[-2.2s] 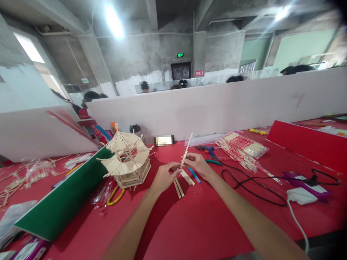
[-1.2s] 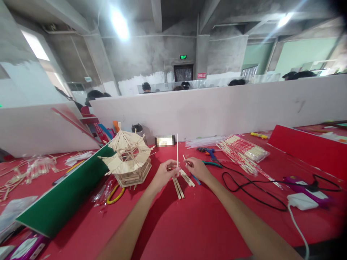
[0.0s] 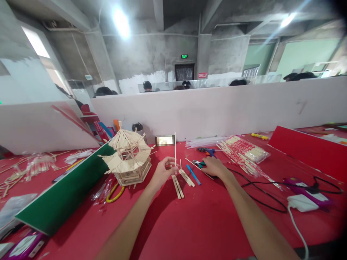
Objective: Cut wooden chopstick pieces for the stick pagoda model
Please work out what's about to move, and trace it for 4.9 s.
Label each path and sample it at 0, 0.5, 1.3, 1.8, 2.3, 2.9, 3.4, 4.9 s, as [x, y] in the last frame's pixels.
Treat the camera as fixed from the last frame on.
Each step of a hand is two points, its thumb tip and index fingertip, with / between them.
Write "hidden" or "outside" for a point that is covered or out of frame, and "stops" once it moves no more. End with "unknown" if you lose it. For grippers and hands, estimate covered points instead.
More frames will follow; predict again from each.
long wooden chopstick: [176, 151] [174, 154] [178, 153] [180, 155] [181, 157] [180, 156] [180, 155] [177, 151]
green-handled cutting pliers: [202, 167] [201, 156] [190, 166] [190, 168] [190, 170] [189, 169] [187, 168] [184, 167]
left hand: [179, 167]/[175, 162] [178, 168]/[174, 152] [180, 170]/[180, 157] [181, 172]/[181, 159] [180, 172]/[181, 160] [181, 173]/[181, 160] [180, 173]/[180, 158] [173, 172]/[178, 158]
right hand: [203, 168]/[204, 165] [201, 153]/[197, 155] [192, 174]/[185, 164] [191, 175]/[184, 166] [192, 174]/[185, 171] [190, 175]/[184, 169] [189, 175]/[182, 167] [183, 170]/[182, 167]

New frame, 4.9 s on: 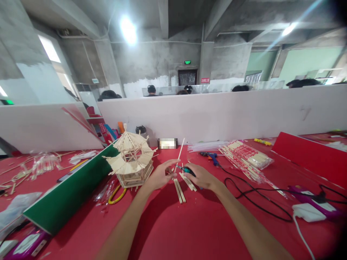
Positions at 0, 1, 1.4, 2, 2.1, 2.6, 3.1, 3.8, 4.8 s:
green-handled cutting pliers: [187, 170] [181, 172] [178, 171] [179, 171] [179, 171] [181, 173] [182, 173] [187, 173] [188, 171]
left hand: [176, 175]/[180, 161] [172, 161]/[175, 167] [170, 161]/[173, 166] [171, 161]/[174, 166] [171, 161]/[174, 167] [176, 163]/[178, 169] [179, 165]/[181, 171] [184, 177]/[187, 168] [184, 176]/[186, 165]
right hand: [185, 174]/[184, 171] [177, 176]/[180, 173] [174, 174]/[178, 172] [175, 175]/[179, 172] [176, 175]/[180, 172] [177, 174]/[178, 172] [179, 174]/[179, 172] [184, 178]/[182, 173] [185, 175]/[188, 179]

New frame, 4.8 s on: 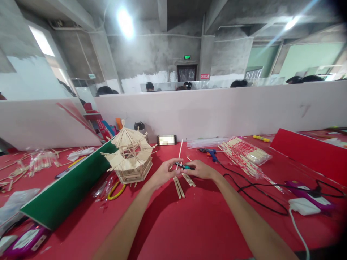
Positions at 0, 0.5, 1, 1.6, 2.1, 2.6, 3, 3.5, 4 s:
left hand: [182, 172]/[185, 161] [183, 171]/[185, 161] [181, 171]/[183, 160] [183, 172]/[186, 161] [184, 172]/[186, 161] [184, 172]/[186, 161] [183, 173]/[185, 159] [180, 173]/[182, 157] [177, 168]/[179, 153]

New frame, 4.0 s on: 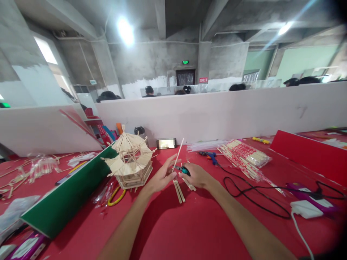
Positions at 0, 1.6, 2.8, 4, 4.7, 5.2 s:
long wooden chopstick: [178, 155] [163, 148] [195, 159] [182, 162] [174, 170] [176, 169]
short wooden stick piece: hidden [182, 168] [182, 168] [172, 165] hidden hidden
green-handled cutting pliers: [184, 170] [186, 164] [208, 169] stops
left hand: [177, 172]/[179, 157] [164, 156]/[165, 162] [174, 173]/[176, 165] [171, 163]/[173, 163] [178, 166]/[179, 160] [179, 166]/[180, 160]
right hand: [180, 175]/[183, 172] [184, 166]/[190, 165] [197, 163]/[196, 161] [183, 166]/[183, 163] [174, 176]/[173, 175] [175, 174]/[173, 174]

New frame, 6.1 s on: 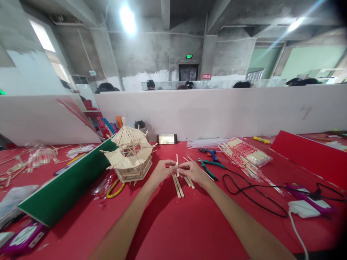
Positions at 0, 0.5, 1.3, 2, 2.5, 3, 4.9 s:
right hand: [177, 171]/[176, 172] [177, 171]/[177, 174] [177, 171]/[176, 172] [176, 172]/[177, 173] [176, 172]/[180, 169] [176, 172]/[182, 168] [190, 155]/[192, 160]

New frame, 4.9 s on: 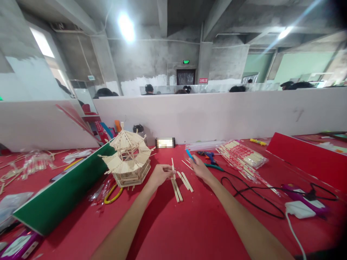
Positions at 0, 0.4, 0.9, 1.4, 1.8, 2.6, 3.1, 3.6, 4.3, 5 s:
long wooden chopstick: [173, 168] [174, 169] [174, 170] [174, 170] [174, 170] [172, 169] [165, 185] [165, 188] stops
short wooden stick piece: [173, 171] [174, 172] [174, 173] [174, 173] [174, 173] [172, 172] hidden hidden hidden [169, 161]
blue pen: [191, 157] [193, 153] [186, 165] [186, 166] [186, 166] [192, 164] [196, 172] [196, 171] [188, 161] [185, 162]
left hand: [178, 173]/[175, 173] [179, 173]/[175, 173] [180, 174]/[176, 174] [180, 174]/[176, 174] [180, 175]/[177, 174] [176, 174]/[173, 176] [167, 190]/[166, 190] [165, 192]/[164, 190] [180, 170]/[178, 170] [170, 161]/[170, 160]
right hand: [188, 159]/[190, 163] [191, 155]/[191, 161] [183, 166]/[180, 165] [183, 166]/[179, 165] [182, 166]/[179, 165] [189, 165]/[184, 164] [198, 180]/[192, 177] [198, 177]/[193, 175] [182, 165]/[184, 163] [187, 160]/[188, 163]

